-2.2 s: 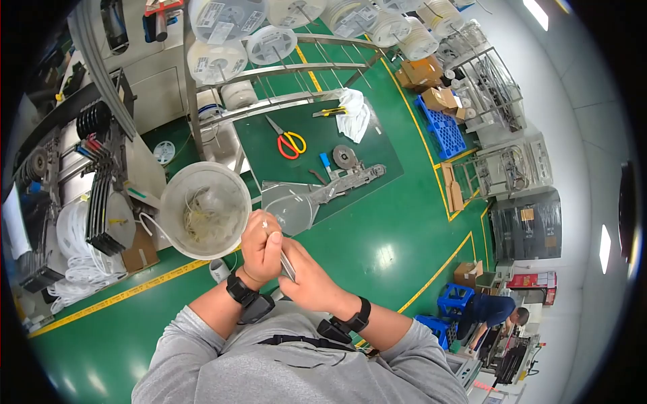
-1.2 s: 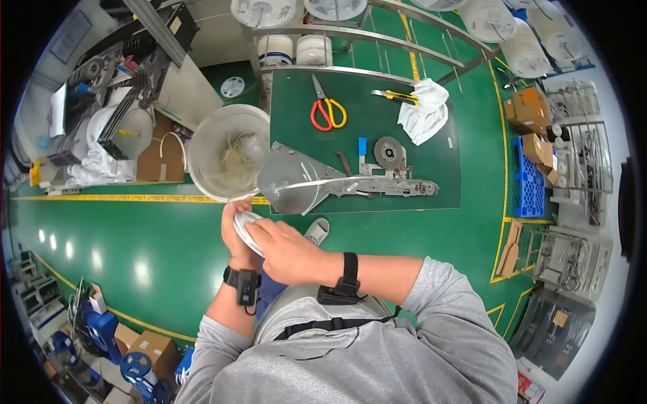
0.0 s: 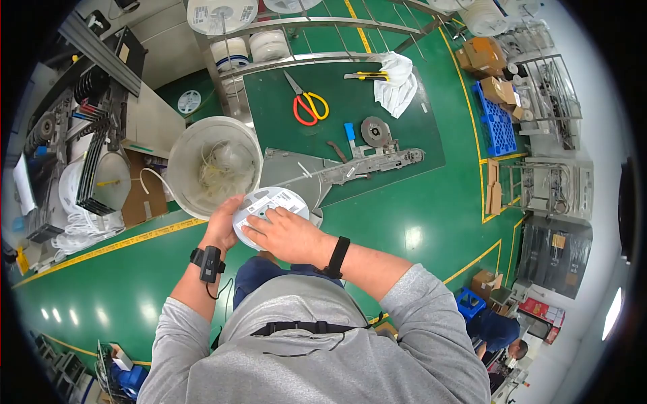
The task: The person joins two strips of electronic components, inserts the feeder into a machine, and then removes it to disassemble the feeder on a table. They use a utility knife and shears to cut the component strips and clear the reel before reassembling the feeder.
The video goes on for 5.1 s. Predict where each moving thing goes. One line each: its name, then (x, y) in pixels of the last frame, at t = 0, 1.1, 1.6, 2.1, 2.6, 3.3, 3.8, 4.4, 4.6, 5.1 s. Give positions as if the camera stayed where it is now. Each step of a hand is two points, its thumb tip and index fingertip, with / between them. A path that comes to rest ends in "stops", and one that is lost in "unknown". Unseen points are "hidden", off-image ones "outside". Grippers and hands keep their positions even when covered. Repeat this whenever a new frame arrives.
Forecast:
white labeled component reel: (271, 214) (277, 230) (275, 217) (283, 202) (289, 188) (288, 188) (292, 192) (207, 291) (146, 358) (103, 378)
metal tape feeder with blue lever: (341, 173) (341, 173) (341, 173) (341, 173) (341, 173) (341, 173) (351, 174) (274, 193) (155, 269) (65, 334)
left hand: (237, 198)/(248, 195) (250, 217)/(255, 213) (247, 207)/(249, 199) (253, 200)/(255, 193) (265, 200)/(269, 203) (263, 193)/(261, 200) (273, 190)/(268, 189) (194, 315)/(180, 303) (152, 375)/(143, 368) (122, 394)/(118, 390)
right hand: (267, 242)/(249, 225) (280, 260)/(258, 246) (280, 244)/(261, 233) (308, 218)/(303, 215) (316, 199)/(312, 199) (336, 198)/(339, 203) (376, 166)/(358, 174) (323, 161)/(286, 159) (136, 279)/(121, 264) unknown

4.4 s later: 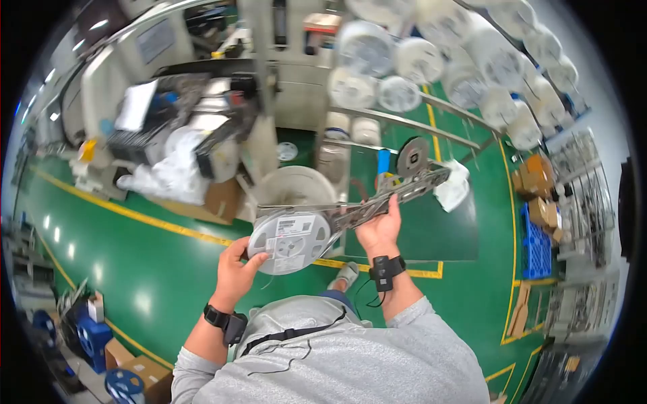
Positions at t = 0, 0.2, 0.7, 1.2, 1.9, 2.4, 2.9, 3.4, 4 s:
white labeled component reel: (289, 242) (187, 268) (94, 275) (48, 248) (32, 195) (51, 144) (73, 112) (82, 104) (89, 98)
metal tape feeder with blue lever: (356, 213) (266, 208) (107, 213) (62, 202) (51, 162) (73, 119) (91, 97) (99, 92) (106, 87)
left hand: (266, 255)/(260, 242) (172, 289)/(168, 279) (100, 301)/(99, 296) (31, 253)/(29, 249) (31, 173)/(31, 148) (55, 115)/(59, 97) (82, 82)/(86, 75) (93, 73)/(97, 66) (100, 71)/(104, 63)
right hand: (396, 194)/(375, 188) (281, 182)/(260, 179) (82, 183)/(78, 193) (45, 178)/(43, 186) (40, 147)/(38, 152) (73, 102)/(69, 107) (82, 100)/(90, 102) (78, 115)/(85, 107) (85, 110)/(91, 102)

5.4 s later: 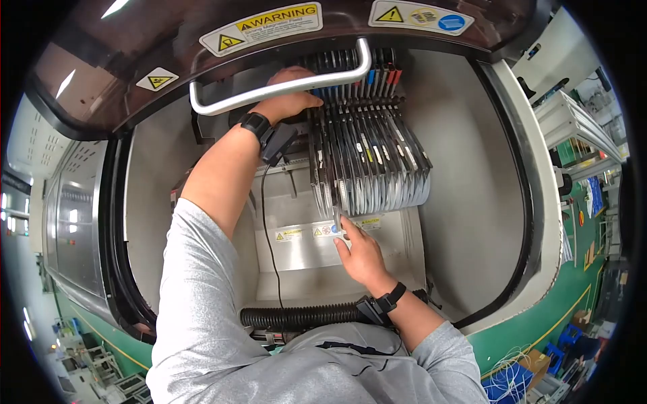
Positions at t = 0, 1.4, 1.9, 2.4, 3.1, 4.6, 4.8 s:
left hand: (321, 101)/(314, 78) (321, 85)/(315, 70) (317, 76)/(313, 64) (333, 106)/(331, 60) (332, 100)/(321, 73) (335, 87)/(334, 72) (336, 86)/(331, 72)
right hand: (338, 240)/(344, 216) (411, 289)/(415, 253) (541, 307)/(573, 301) (513, 285)/(559, 283) (514, 283)/(559, 281) (356, 183)/(352, 163) (353, 180)/(347, 162)

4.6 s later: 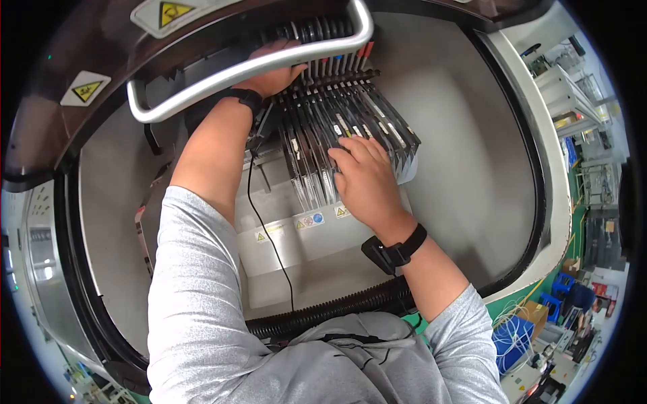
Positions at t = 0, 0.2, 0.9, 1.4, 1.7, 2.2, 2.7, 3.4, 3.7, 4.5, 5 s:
metal tape feeder with blue lever: (323, 126) (323, 126) (319, 130) (328, 151) (340, 173) (371, 251) outside outside outside (550, 313) (567, 261)
white labeled component reel: hidden hidden hidden (351, 204) (362, 225) (382, 301) outside outside outside (544, 310) (570, 254)
left hand: (302, 65)/(300, 49) (303, 65)/(296, 50) (301, 52)/(296, 35) (310, 57)/(306, 38) (327, 73)/(317, 41) (383, 193)/(382, 159) outside outside outside (550, 304)/(545, 296) (571, 251)/(569, 244)
right hand: (342, 171)/(335, 150) (338, 168)/(329, 149) (341, 158)/(329, 136) (366, 200)/(354, 172) (429, 317)/(443, 304) (461, 396)/(469, 390) (436, 394)/(431, 382) outside (499, 401)/(495, 393) (565, 318)/(564, 312) (583, 265)/(580, 261)

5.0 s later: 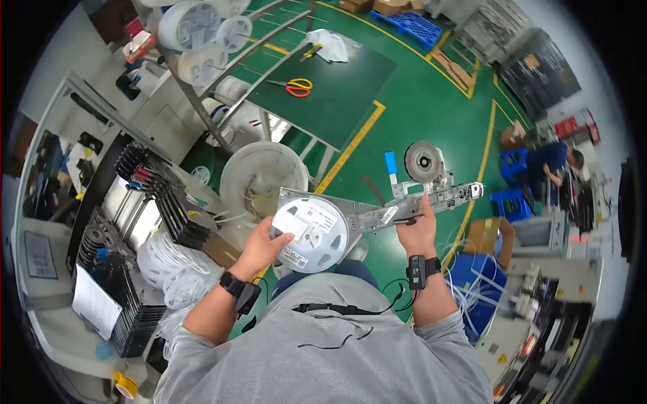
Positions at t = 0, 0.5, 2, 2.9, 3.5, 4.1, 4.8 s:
metal tape feeder with blue lever: (379, 216) (353, 142) (338, 123) stops
white labeled component reel: (309, 234) (328, 170) (311, 156) (310, 155) (311, 155) (307, 167) (307, 161)
gray labeled component reel: (189, 26) (189, 26) (195, 29) (325, 59) (377, 68) (342, 64) (342, 66)
left hand: (293, 237)/(289, 219) (317, 174)/(307, 175) (307, 177)/(300, 180) (307, 175)/(308, 174) (311, 170)/(311, 172) (312, 176)/(308, 185) (305, 174)/(302, 177)
right hand: (428, 196)/(416, 192) (372, 115)/(367, 119) (217, 12)/(221, 10) (319, 36)/(311, 41) (377, 53)/(370, 52) (346, 45)/(341, 43) (370, 87)/(356, 81)

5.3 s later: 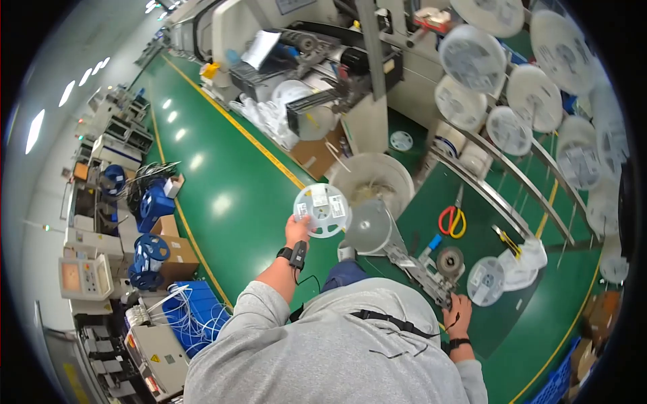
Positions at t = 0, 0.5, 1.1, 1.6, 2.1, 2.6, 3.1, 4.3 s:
metal tape feeder with blue lever: (412, 268) (410, 265) (406, 262) (406, 262) (406, 262) (406, 262) (412, 268) (411, 284)
white labeled component reel: (321, 210) (247, 116) (286, 99) (289, 104) (290, 102) hidden hidden hidden
left hand: (309, 215)/(307, 211) (236, 125)/(235, 123) (281, 104)/(283, 98) (279, 113)/(282, 113) (290, 113)/(281, 109) (274, 127)/(274, 124) (360, 246)/(366, 241) (430, 332)/(448, 325)
right hand: (445, 312)/(453, 295) (435, 316)/(453, 302) (390, 320)/(411, 313) (388, 341)/(408, 336) (392, 338)/(413, 333) (382, 323)/(403, 322) (445, 323)/(462, 315) (442, 344)/(449, 339)

